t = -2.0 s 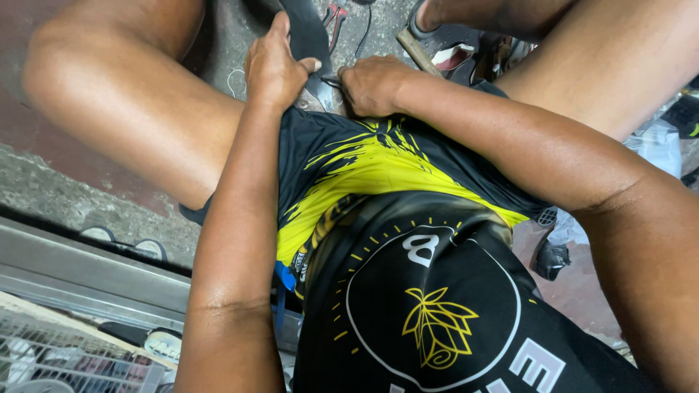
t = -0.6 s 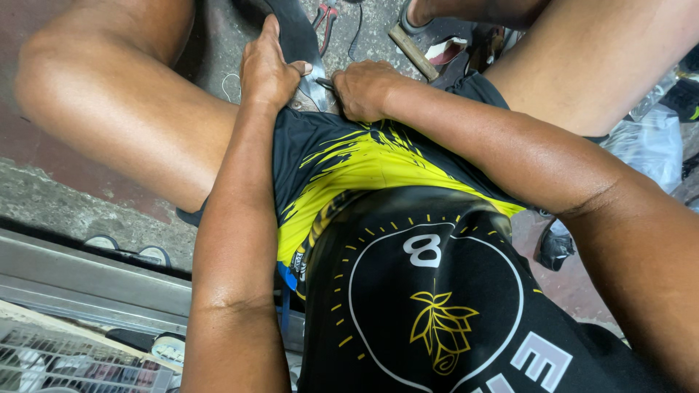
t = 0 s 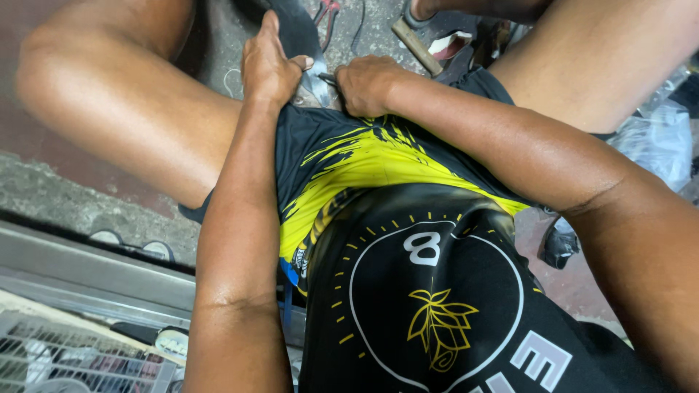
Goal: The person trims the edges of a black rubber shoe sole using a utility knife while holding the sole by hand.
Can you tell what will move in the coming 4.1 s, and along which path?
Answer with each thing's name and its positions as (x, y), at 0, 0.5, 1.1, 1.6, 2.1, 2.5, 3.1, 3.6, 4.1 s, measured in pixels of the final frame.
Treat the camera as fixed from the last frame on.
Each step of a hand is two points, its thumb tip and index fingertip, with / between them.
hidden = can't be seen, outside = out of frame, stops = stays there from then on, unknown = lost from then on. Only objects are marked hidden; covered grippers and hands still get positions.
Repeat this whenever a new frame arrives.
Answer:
black rubber shoe sole: (298, 36) (282, 39) (281, 45) (269, 62) (269, 53) (266, 60) (264, 64) (273, 70) (274, 79)
left hand: (310, 63)/(281, 29) (298, 86)/(268, 31) (314, 104)/(323, 58) (317, 106)/(314, 61) (318, 107)/(319, 54) (320, 103)/(315, 57) (321, 101)/(311, 55) (308, 105)/(305, 52) (328, 108)/(310, 57)
right hand: (347, 102)/(346, 87) (354, 101)/(353, 91) (354, 102)/(352, 87) (354, 105)/(354, 88) (352, 105)/(352, 92) (351, 103)/(353, 87) (354, 105)/(357, 94) stops

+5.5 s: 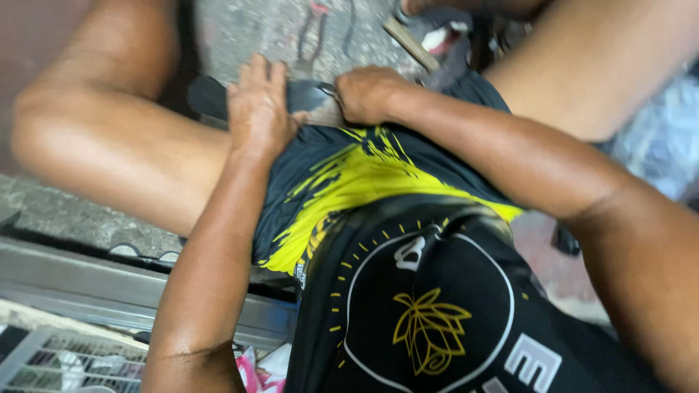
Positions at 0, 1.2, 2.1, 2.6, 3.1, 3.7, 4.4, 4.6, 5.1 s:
black rubber shoe sole: (260, 98) (268, 114) (294, 113) (288, 116) (280, 111) (277, 116) (282, 110) stops
left hand: (306, 117)/(285, 72) (304, 83)/(287, 76) (292, 109)/(276, 96) (281, 83)/(270, 72) (336, 71)/(322, 75) (310, 66)/(307, 66) (266, 114)/(257, 109) (275, 103)/(254, 94) (336, 76)/(330, 75)

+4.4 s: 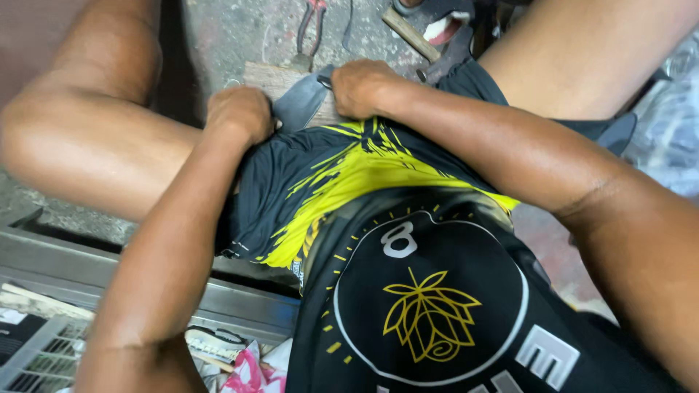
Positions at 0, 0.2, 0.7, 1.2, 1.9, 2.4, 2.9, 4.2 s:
black rubber shoe sole: (286, 112) (289, 112) (289, 116) (293, 119) (291, 120) (285, 110) (287, 85) (321, 138)
metal utility knife: (327, 82) (331, 83) (330, 94) (331, 94) (330, 99) (330, 92) (328, 58) (289, 80)
left hand: (271, 117)/(262, 113) (279, 106)/(259, 99) (337, 75)/(331, 75) (334, 74)/(327, 73) (331, 69)/(318, 74) (278, 102)/(255, 92) (282, 78)/(269, 82) (310, 133)/(288, 134)
right hand: (346, 104)/(352, 99) (346, 107)/(355, 99) (346, 110)/(355, 106) (347, 112)/(353, 108) (347, 116)/(355, 120) (342, 105)/(351, 112) (338, 77)/(339, 78) (312, 84)/(308, 78)

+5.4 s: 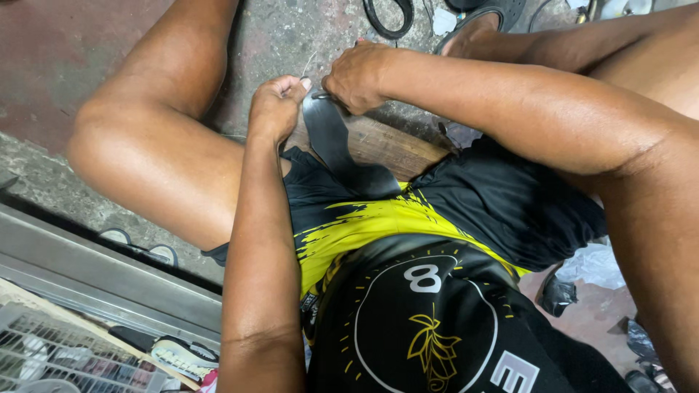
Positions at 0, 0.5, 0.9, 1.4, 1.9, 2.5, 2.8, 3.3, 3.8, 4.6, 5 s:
black rubber shoe sole: (336, 151) (336, 150) (338, 149) (333, 147) (336, 145) (349, 145) (347, 146) (359, 144) (358, 135) (359, 129) (341, 123)
metal utility knife: (324, 96) (322, 96) (325, 94) (328, 89) (324, 88) (326, 87) (320, 92) (321, 100) (320, 104) (312, 88) (309, 80)
left hand: (307, 84)/(306, 91) (306, 83)/(303, 87) (306, 82)/(301, 84) (304, 80)/(302, 86) (301, 88)/(297, 76) (348, 136)/(302, 108) (361, 168)/(371, 151) (390, 157)/(390, 141) (382, 153)/(384, 153) (414, 180)/(403, 160) (402, 177)/(393, 159)
right hand: (349, 105)/(339, 89) (346, 111)/(348, 98) (350, 111)/(350, 102) (341, 96)/(336, 87) (350, 94)/(345, 84) (357, 91)/(347, 80) (354, 97)/(343, 85) (352, 97)/(341, 88) (352, 107)/(342, 96) (334, 83)/(327, 75) (334, 88)/(326, 78)

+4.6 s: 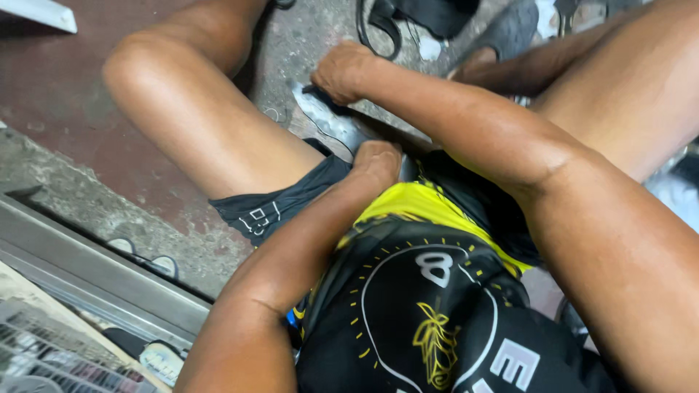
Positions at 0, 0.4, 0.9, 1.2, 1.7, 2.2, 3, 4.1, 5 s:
black rubber shoe sole: (352, 133) (336, 126) (326, 126) (326, 131) (339, 140) (331, 144) (340, 154) (335, 148) (366, 106)
metal utility knife: (312, 90) (310, 84) (308, 86) (312, 90) (324, 90) (320, 87) (324, 101) (328, 96) (390, 32)
left hand: (401, 180)/(390, 163) (390, 178)/(381, 163) (372, 168)/(374, 165) (368, 165)/(371, 162) (351, 143)/(345, 150) (296, 95)/(294, 96) (343, 124)/(304, 90) (339, 119)/(300, 87) (342, 95)/(323, 49)
right hand: (331, 85)/(325, 80) (331, 91)/(324, 85) (335, 93)/(332, 88) (329, 90)/(326, 84) (354, 96)/(346, 88) (339, 90)/(331, 84) (347, 102)/(335, 91) (342, 99)/(341, 94) (376, 82)/(377, 68)

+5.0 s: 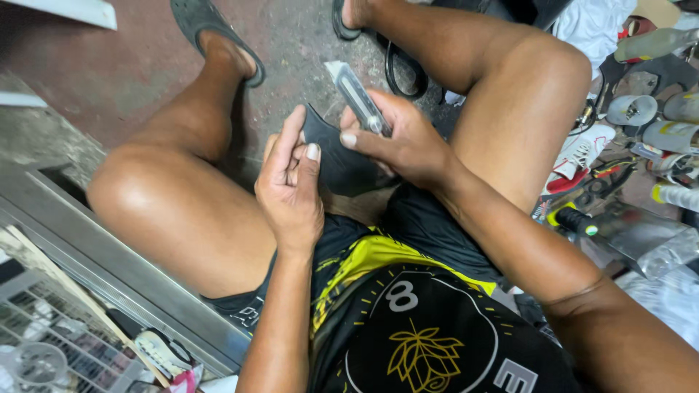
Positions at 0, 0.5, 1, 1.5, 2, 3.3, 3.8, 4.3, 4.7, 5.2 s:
black rubber shoe sole: (339, 159) (368, 170) (377, 163) (379, 156) (368, 144) (365, 150) (364, 151) (367, 150) stops
metal utility knife: (357, 98) (402, 83) (412, 77) (414, 78) (404, 82) (383, 78) (377, 81) (381, 83) (388, 78) (388, 76)
left hand: (318, 150)/(301, 113) (336, 150)/(325, 102) (347, 139)/(338, 88) (351, 135)/(343, 89) (347, 137)/(335, 95) (340, 138)/(331, 104) (339, 140)/(331, 108) (344, 142)/(335, 111) (347, 140)/(341, 106) (355, 147)/(327, 99)
right hand: (345, 141)/(349, 126) (381, 141)/(383, 118) (397, 128)/(394, 104) (400, 128)/(397, 100) (384, 124)/(385, 109) (375, 117)/(368, 98) (374, 118)/(366, 104) (379, 124)/(371, 111) (372, 116)/(373, 105) (373, 122)/(374, 104)

